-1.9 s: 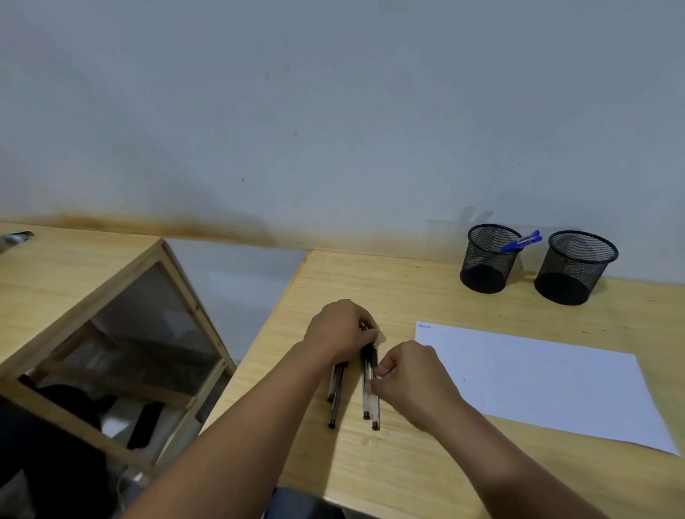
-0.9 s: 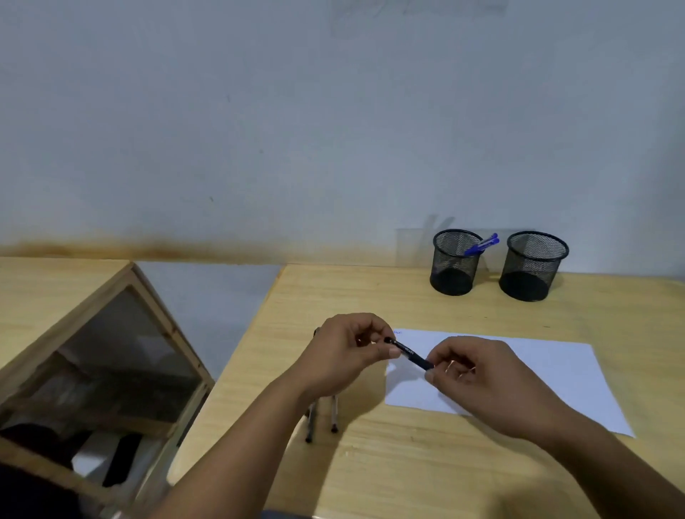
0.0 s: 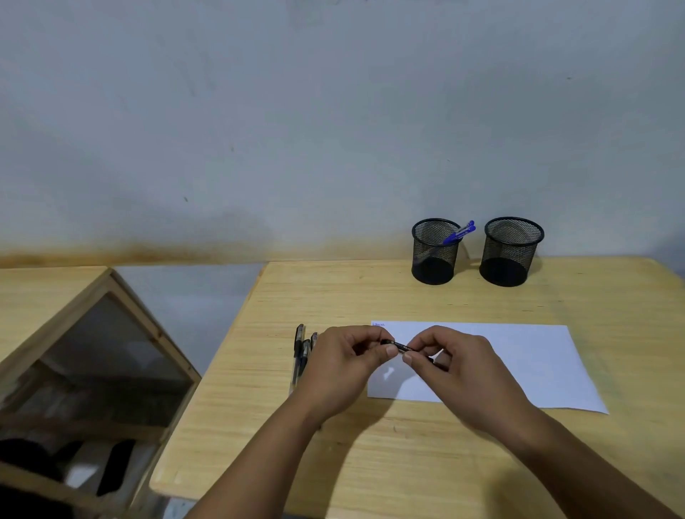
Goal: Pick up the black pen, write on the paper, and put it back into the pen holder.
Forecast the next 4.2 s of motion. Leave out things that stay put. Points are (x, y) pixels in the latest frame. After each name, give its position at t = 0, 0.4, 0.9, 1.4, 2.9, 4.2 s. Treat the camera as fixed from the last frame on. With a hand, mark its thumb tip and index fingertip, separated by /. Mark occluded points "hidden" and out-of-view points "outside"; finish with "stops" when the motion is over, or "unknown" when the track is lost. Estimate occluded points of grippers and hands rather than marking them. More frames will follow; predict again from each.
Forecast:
black gel pen with white label: (435, 361) (437, 359) (449, 376) (453, 385) (439, 309) (438, 308)
clear pen cap with black clip: (391, 344) (387, 336) (348, 324) (354, 326) stops
left hand: (395, 343)/(398, 352) (387, 337)/(391, 339) (347, 322)/(347, 318) (356, 336)/(355, 323) (412, 394)/(400, 368) (405, 383)/(391, 358)
right hand: (407, 353)/(409, 359) (411, 352)/(404, 351) (436, 349)/(424, 333) (436, 350)/(432, 346) (406, 318)/(413, 318) (404, 318)/(413, 318)

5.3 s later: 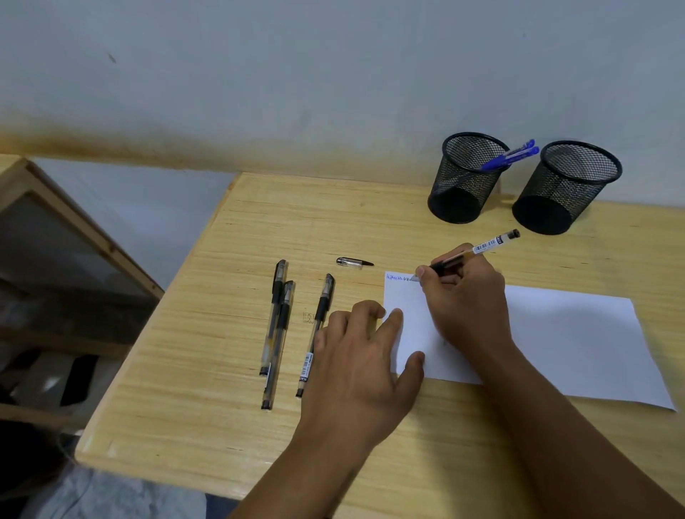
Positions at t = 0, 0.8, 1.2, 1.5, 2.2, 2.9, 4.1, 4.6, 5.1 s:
black gel pen with white label: (466, 256) (492, 254) (569, 286) (627, 330) (640, 321) (595, 327) (573, 248) (549, 148) (490, 168)
clear pen cap with black clip: (354, 262) (354, 262) (354, 262) (359, 263) (417, 270) (462, 311) (538, 307) hidden hidden
left hand: (417, 349)/(397, 312) (418, 352)/(399, 309) (420, 347)/(400, 296) (357, 277)/(365, 256) (429, 282)/(433, 272) (468, 325)/(473, 317) (488, 292)/(475, 263) (488, 202)/(431, 164) (480, 199)/(446, 172)
right hand: (421, 266)/(432, 265) (446, 255)/(450, 259) (511, 283)/(511, 287) (563, 328)/(560, 330) (572, 316)/(576, 309) (533, 331)/(538, 319) (567, 269)/(577, 263) (557, 148)/(550, 141) (489, 167)/(492, 156)

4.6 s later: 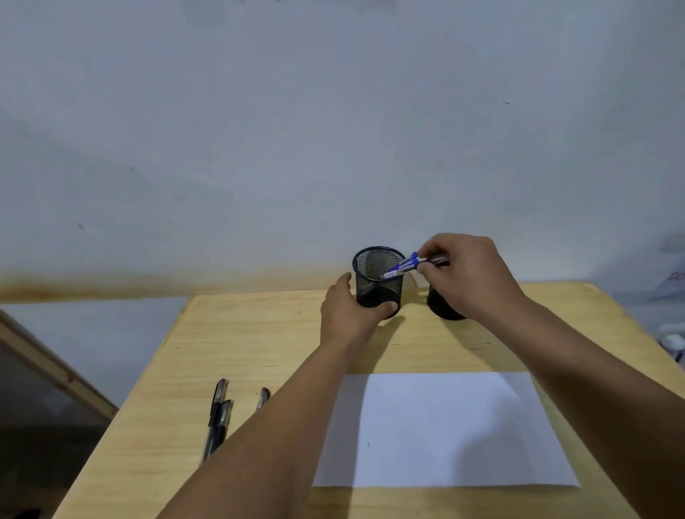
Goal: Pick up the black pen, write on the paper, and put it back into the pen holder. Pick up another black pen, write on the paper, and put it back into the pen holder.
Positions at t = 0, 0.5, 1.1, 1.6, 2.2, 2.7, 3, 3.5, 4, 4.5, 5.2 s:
black gel pen with white label: (420, 262) (389, 276) stops
black gel pen: (263, 399) (263, 399) (263, 399) (263, 399) (266, 449) (365, 445) (405, 443) (421, 443) (412, 457) (430, 432) (416, 373)
clear pen cap with black clip: (264, 396) (264, 396) (264, 396) (264, 396) (256, 412) (316, 439) (349, 438) (322, 403) (294, 391) (289, 400) (289, 400)
left hand: (395, 302)/(349, 274) (390, 299)/(363, 278) (341, 347)/(337, 324) (251, 375)/(277, 361) (247, 408)/(270, 405) (316, 441)/(328, 423) (351, 436)/(361, 430) (316, 406)/(321, 395) (288, 397)/(296, 382) (324, 451)/(325, 409) (349, 489)/(342, 448)
right hand: (423, 263)/(418, 258) (386, 276)/(388, 267) (389, 313)/(390, 288) (335, 366)/(331, 349) (253, 474)/(247, 446) (348, 465)/(346, 460) (364, 449)/(359, 450) (390, 430)/(378, 432) (399, 430)/(384, 406) (390, 443)/(386, 403) (371, 387)/(374, 378)

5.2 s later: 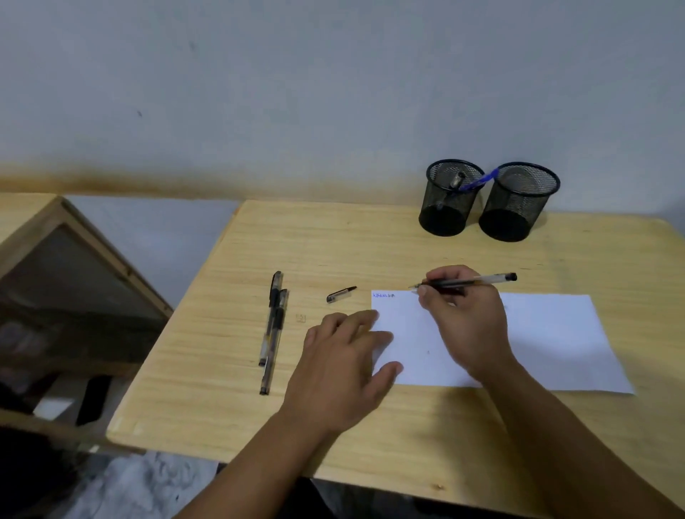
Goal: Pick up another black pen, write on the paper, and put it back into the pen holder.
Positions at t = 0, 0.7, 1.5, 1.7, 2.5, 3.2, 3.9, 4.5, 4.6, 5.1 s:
black gel pen: (464, 282) (448, 283) (446, 283) (448, 283) (448, 280) (454, 281) (507, 294) (535, 302) (536, 297) (531, 307)
clear pen cap with black clip: (340, 294) (340, 294) (340, 294) (340, 294) (340, 294) (340, 294) (340, 294) (360, 288) (385, 291) (445, 311)
left hand: (397, 365)/(391, 336) (397, 360)/(386, 309) (396, 361)/(385, 311) (397, 360)/(386, 310) (396, 359)/(385, 311) (396, 360)/(385, 311) (386, 349)/(380, 303) (360, 288)/(364, 284) (384, 297)/(388, 290) (447, 320)/(452, 312)
right hand: (423, 286)/(427, 279) (410, 288)/(417, 289) (407, 289)/(417, 289) (408, 291)/(418, 290) (411, 288)/(420, 289) (413, 287)/(424, 290) (460, 295)/(464, 297) (482, 305)/(484, 301) (479, 300)/(485, 298) (476, 313)/(481, 310)

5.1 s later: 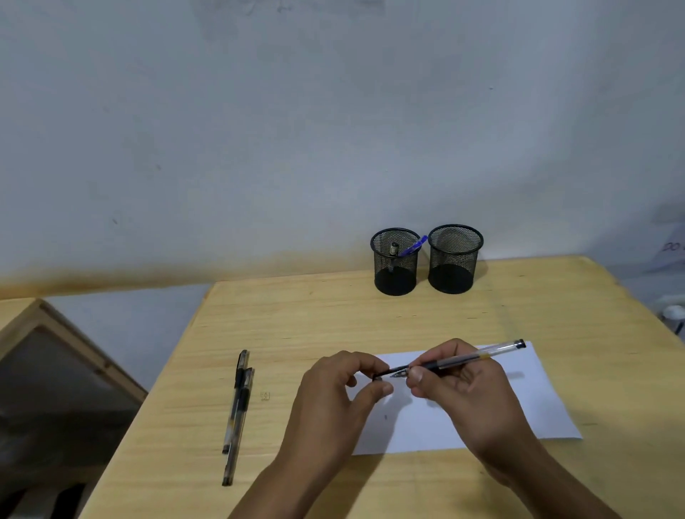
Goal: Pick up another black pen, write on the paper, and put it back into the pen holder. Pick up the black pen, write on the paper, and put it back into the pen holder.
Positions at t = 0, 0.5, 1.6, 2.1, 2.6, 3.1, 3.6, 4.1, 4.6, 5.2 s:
black gel pen: (459, 360) (460, 376) (491, 237) (464, 250) stops
black gel pen: (239, 426) (239, 426) (239, 426) (239, 426) (239, 426) (235, 432) (256, 435) (308, 404) (375, 385) (394, 382)
black gel pen: (234, 401) (234, 401) (234, 401) (234, 401) (234, 401) (234, 401) (230, 433) (223, 424) stops
clear pen cap with black clip: (387, 373) (403, 386) hidden hidden hidden hidden hidden hidden hidden hidden
clear pen cap with black clip: (248, 379) (248, 379) (248, 379) (248, 379) (248, 379) (249, 388) (250, 397) (281, 382) (336, 374) (332, 362)
left hand: (388, 383)/(389, 374) (402, 392)/(410, 390) (465, 272)/(443, 274) (452, 285)/(433, 278) (343, 338)/(337, 322) (238, 388)/(256, 375) (235, 405)/(260, 387) (283, 383)/(291, 373) (344, 379)/(347, 367) (333, 364)/(337, 356)
right hand: (411, 372)/(417, 369) (413, 391)/(418, 384) (483, 234)/(485, 234) (495, 251)/(507, 229) (372, 344)/(372, 343) (226, 439)/(248, 433) (255, 449)/(261, 441) (331, 418)/(319, 412) (353, 382)/(344, 387) (378, 370)/(361, 364)

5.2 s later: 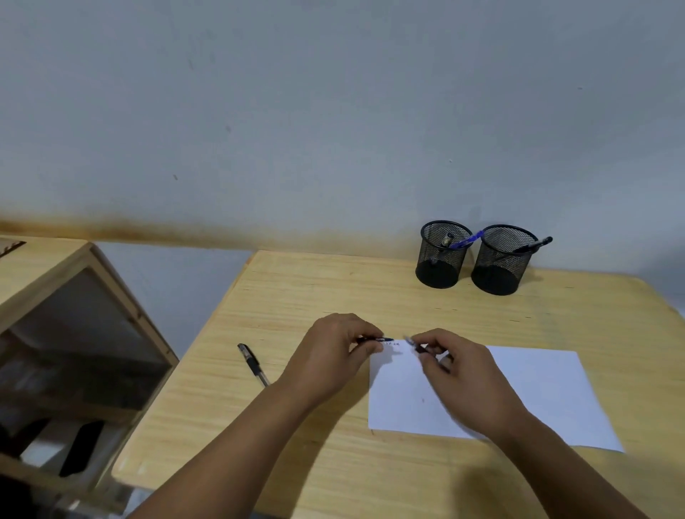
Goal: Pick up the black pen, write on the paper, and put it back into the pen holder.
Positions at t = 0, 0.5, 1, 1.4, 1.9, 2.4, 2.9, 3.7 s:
black gel pen: (441, 366) (459, 377) (474, 338) (455, 329) (450, 331) (451, 332) (455, 328) (494, 341)
clear pen cap with black clip: (375, 339) (334, 341) (350, 345) (350, 345) (350, 345) (350, 345) (350, 345) (341, 351)
left hand: (379, 341)/(383, 334) (339, 336)/(337, 325) (393, 384)/(386, 360) (395, 385)/(385, 361) (397, 385)/(385, 359) (397, 385)/(386, 358) (397, 384)/(386, 358) (337, 358)/(341, 367)
right hand: (423, 353)/(408, 345) (456, 356)/(440, 343) (442, 334)/(438, 327) (417, 334)/(422, 328) (414, 335)/(421, 337) (414, 338)/(421, 339) (417, 335)/(427, 337) (451, 338)/(453, 341)

